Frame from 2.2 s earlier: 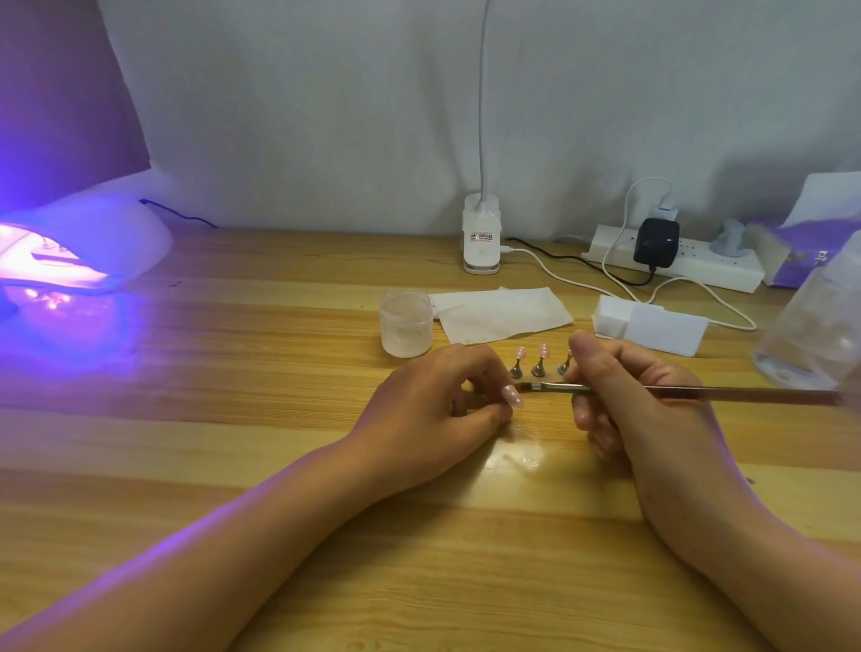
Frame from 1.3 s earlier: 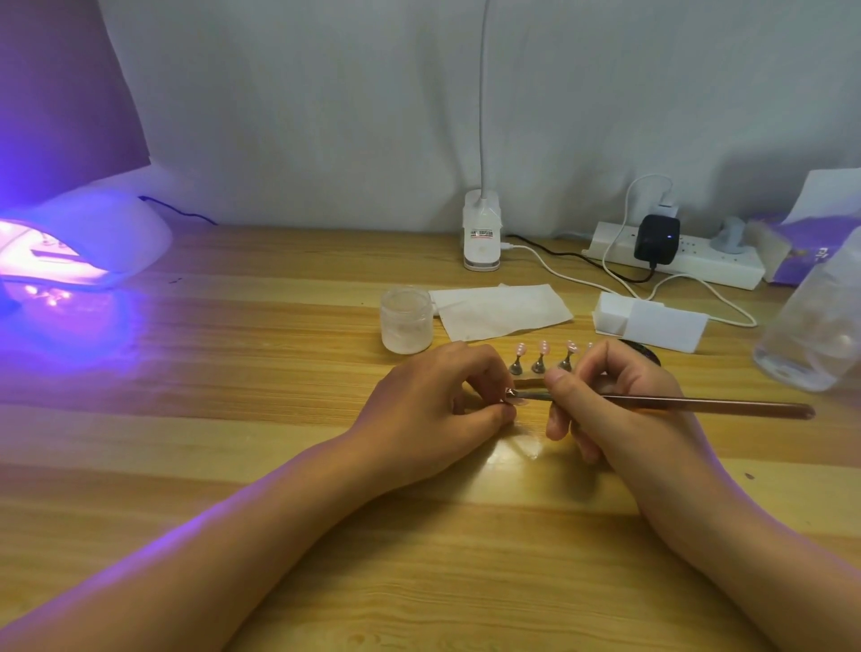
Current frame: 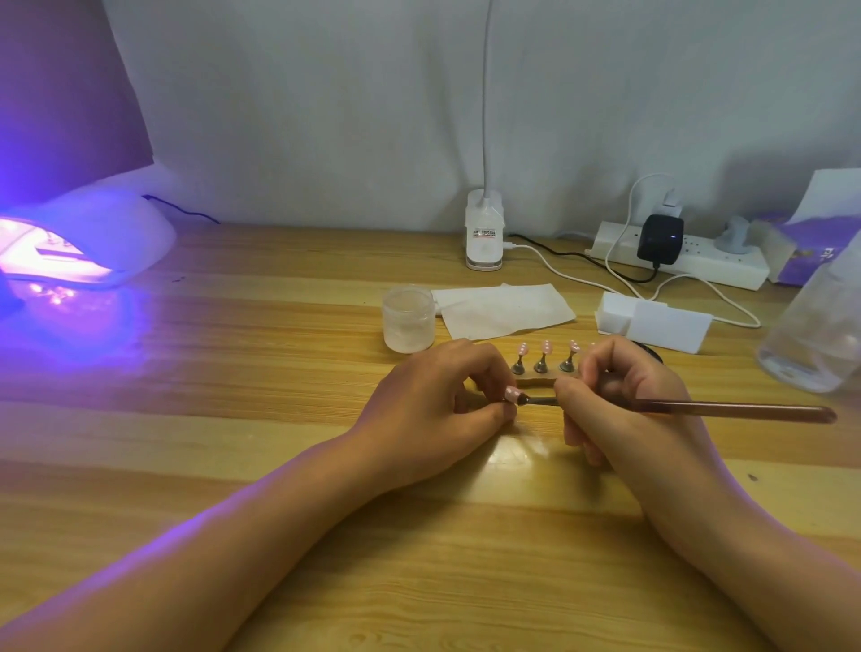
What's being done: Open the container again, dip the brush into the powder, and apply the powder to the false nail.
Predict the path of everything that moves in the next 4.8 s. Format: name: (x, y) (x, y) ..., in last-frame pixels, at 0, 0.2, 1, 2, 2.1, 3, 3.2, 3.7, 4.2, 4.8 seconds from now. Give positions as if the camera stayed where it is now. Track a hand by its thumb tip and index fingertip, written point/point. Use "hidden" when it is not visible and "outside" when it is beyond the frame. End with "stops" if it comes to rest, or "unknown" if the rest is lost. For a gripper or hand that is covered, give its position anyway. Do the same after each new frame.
copper-handled nail brush: (677, 407) (697, 402) (668, 418) (662, 425) (664, 427) (676, 425) (690, 411) (671, 427) (674, 418) (695, 412)
right hand: (551, 380)/(575, 388) (563, 369)/(592, 379) (539, 370)/(566, 388) (525, 386)/(558, 394) (527, 394)/(558, 398) (538, 395)/(565, 402) (550, 396)/(579, 403) (533, 395)/(557, 391) (542, 377)/(559, 379) (550, 382)/(580, 390)

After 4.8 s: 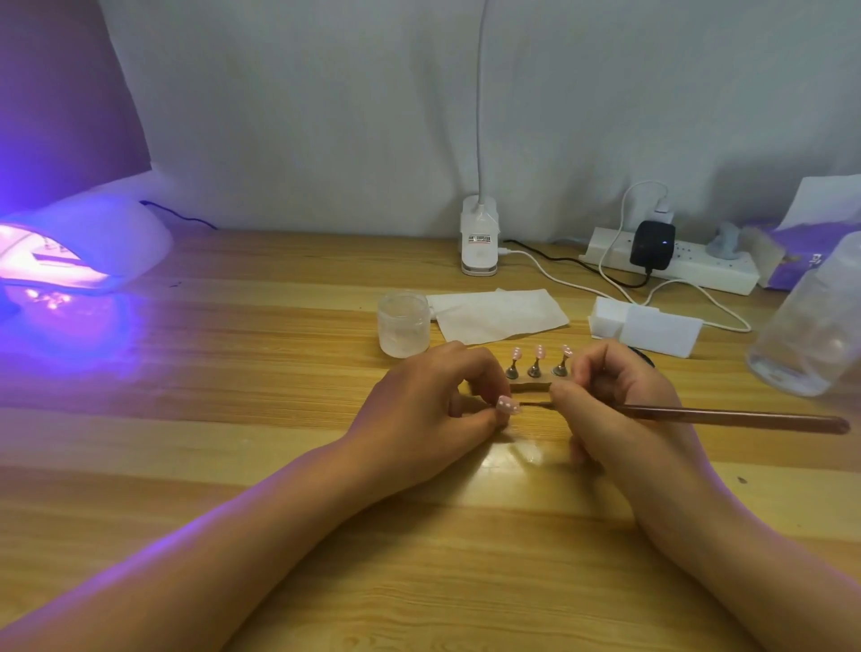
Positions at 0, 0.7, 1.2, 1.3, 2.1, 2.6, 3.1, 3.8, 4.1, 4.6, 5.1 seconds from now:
copper-handled nail brush: (683, 415) (684, 406) (664, 416) (670, 411) (649, 420) (689, 426) (659, 383) (654, 378) (655, 380) (601, 389) (595, 385)
wooden nail stand base: (529, 382) (529, 382) (529, 382) (529, 382) (529, 382) (529, 382) (529, 379) (531, 380) (519, 383) (512, 387) (528, 389)
pink false nail on metal peg: (506, 405) (507, 406) (504, 406) (505, 404) (502, 396) (495, 375) (471, 359) (484, 361) (471, 365) (458, 373) (465, 365)
pink false nail on metal peg: (514, 363) (514, 363) (514, 363) (514, 363) (514, 363) (514, 363) (514, 363) (513, 364) (497, 365) (486, 366) (515, 399)
pink false nail on metal peg: (537, 360) (537, 360) (537, 360) (537, 360) (537, 360) (537, 360) (536, 361) (535, 361) (521, 365) (509, 368) (515, 364)
left hand: (513, 413)/(508, 405) (516, 410)/(514, 401) (511, 410)/(514, 397) (510, 408)/(513, 395) (512, 411)/(507, 399) (500, 386)/(495, 363) (474, 366)/(473, 346) (486, 373)/(484, 347) (498, 378)/(485, 343) (489, 374)/(495, 333) (511, 398)/(527, 365)
right hand: (542, 386)/(571, 394) (553, 376)/(574, 394) (541, 386)/(558, 399) (547, 390)/(562, 399) (527, 383)/(550, 391) (581, 340)/(588, 351) (590, 344)/(624, 313) (590, 364)/(616, 311) (584, 364)/(613, 313) (541, 410)/(574, 333) (554, 391)/(573, 326)

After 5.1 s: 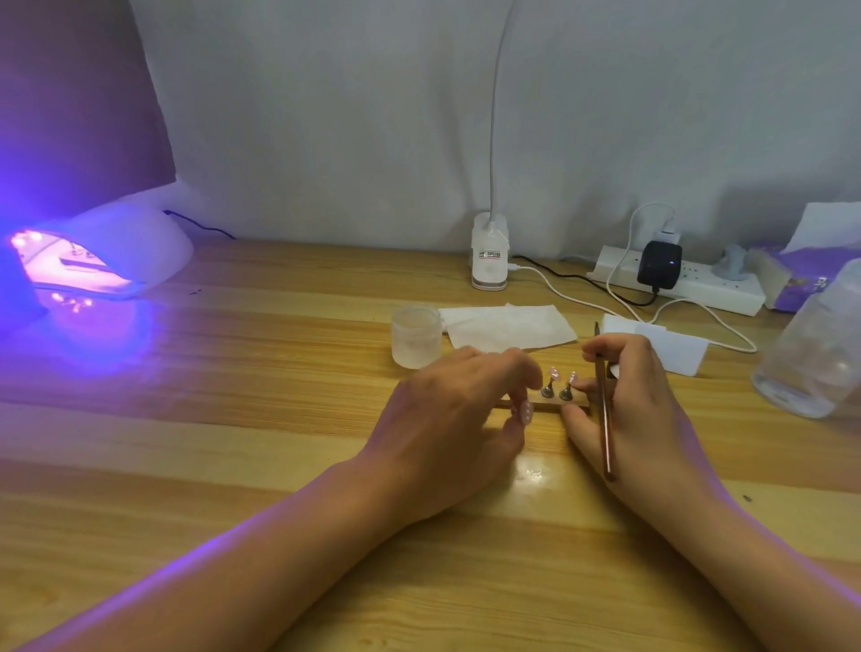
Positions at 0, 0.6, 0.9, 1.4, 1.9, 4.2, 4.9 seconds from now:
copper-handled nail brush: (603, 401) (664, 415) (647, 435) (657, 434) (656, 441) hidden hidden
pink false nail on metal peg: (476, 378) (485, 370) stops
pink false nail on metal peg: (525, 411) (510, 408) (508, 405) (511, 412) (512, 411) hidden (508, 411)
left hand: (521, 411)/(537, 379) (518, 422)/(522, 401) (517, 418)/(511, 411) stops
right hand: (562, 405)/(581, 343) (598, 345)/(609, 334) (554, 367)/(561, 363) (543, 385)/(566, 404) (535, 408)/(554, 413) unknown

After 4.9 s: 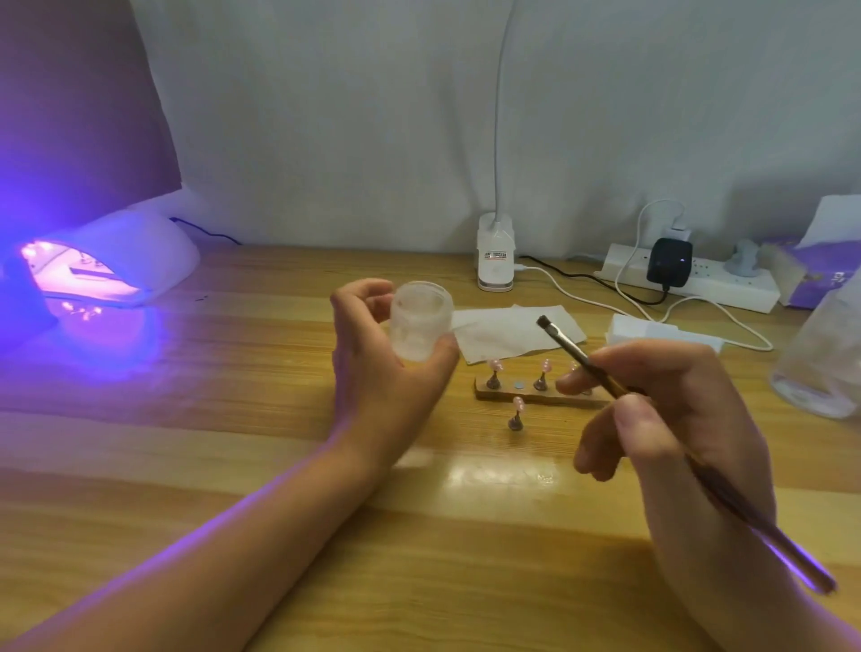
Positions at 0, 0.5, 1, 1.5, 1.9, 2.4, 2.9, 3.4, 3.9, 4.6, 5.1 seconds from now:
copper-handled nail brush: hidden (687, 434) (687, 427) (677, 440) (671, 446) (665, 444) (685, 440) (686, 427) (666, 433) (685, 444) (673, 452)

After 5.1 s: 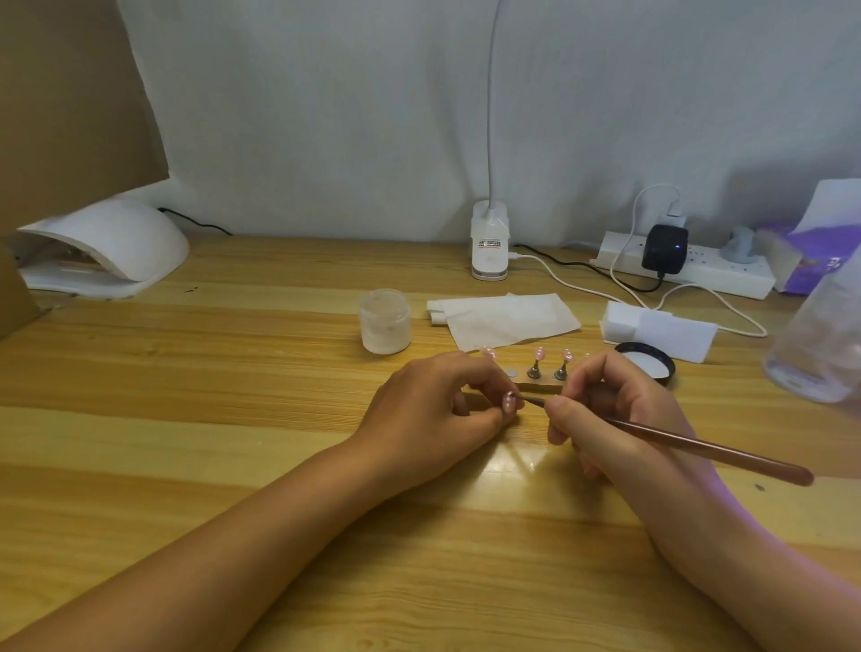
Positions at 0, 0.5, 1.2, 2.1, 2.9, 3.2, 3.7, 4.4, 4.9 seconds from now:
copper-handled nail brush: (666, 438) (660, 441) (660, 443) (675, 441) (656, 451) (687, 448) (627, 445) (622, 459) (629, 450)
pink false nail on metal peg: (490, 354) (490, 354) (490, 354) (490, 354) (490, 354) (490, 354) (490, 354) (489, 368) (489, 378)
pink false nail on metal peg: (509, 402) (509, 401) (511, 402) (514, 401) (512, 398) (511, 395) (539, 384) (544, 395) (558, 388)
left hand: (513, 412)/(519, 406) (511, 417)/(520, 406) (513, 415)/(519, 406) (517, 410)/(519, 407) (518, 413)/(519, 403) (510, 408)/(514, 405) (525, 399)/(541, 390) (523, 403)/(519, 377) (498, 398)/(498, 358)
right hand: (537, 402)/(554, 399) (532, 417)/(549, 416) (531, 418)/(551, 415) (542, 397)/(562, 402) (531, 416)/(550, 409) (566, 404)/(573, 397) (529, 407)/(546, 368) (525, 417)/(549, 370) (532, 407)/(569, 360)

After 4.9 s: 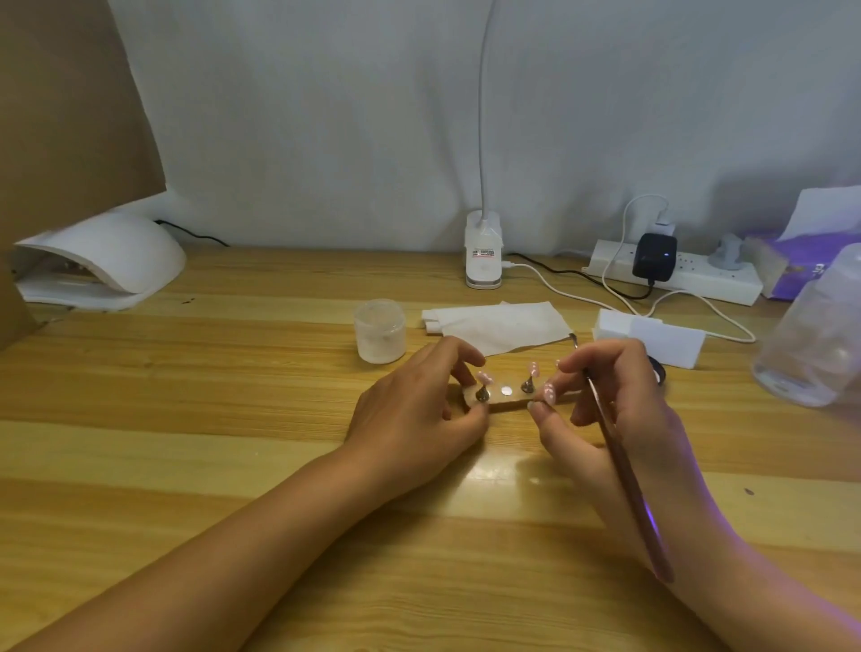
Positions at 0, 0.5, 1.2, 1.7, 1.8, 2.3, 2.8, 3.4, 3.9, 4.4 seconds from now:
copper-handled nail brush: (619, 456) (595, 466) (589, 450) (589, 455) (588, 457) (588, 469) (603, 459) (654, 431) (650, 435) (670, 425)
wooden nail stand base: (522, 398) (527, 433) (529, 422) (524, 403) (511, 379) stops
pink false nail on metal peg: (483, 386) (504, 421) (495, 408) (480, 383) (471, 369) (472, 355) stops
pink false nail on metal peg: (549, 395) (535, 410) (519, 407) (504, 382) (490, 365) (492, 356) stops
pink false nail on metal peg: (530, 378) (560, 412) (550, 404) (543, 400) (539, 403) (532, 416) (516, 415) (511, 407) stops
left hand: (492, 405)/(492, 366) (511, 449)/(522, 410) (502, 431)/(507, 399) (486, 398)/(478, 367) (480, 383)/(468, 351) (465, 375)/(456, 338) (521, 426)/(512, 416) (509, 417)/(515, 412) (510, 416)/(509, 412) (510, 418)/(507, 413)
right hand: (524, 414)/(559, 368) (526, 429)/(544, 373) (542, 426)/(556, 375) (534, 421)/(551, 372) (533, 422)/(550, 372) (521, 437)/(540, 383) (517, 428)/(543, 375) (554, 388)/(549, 381) (537, 402)/(539, 398) (564, 392)/(560, 400)

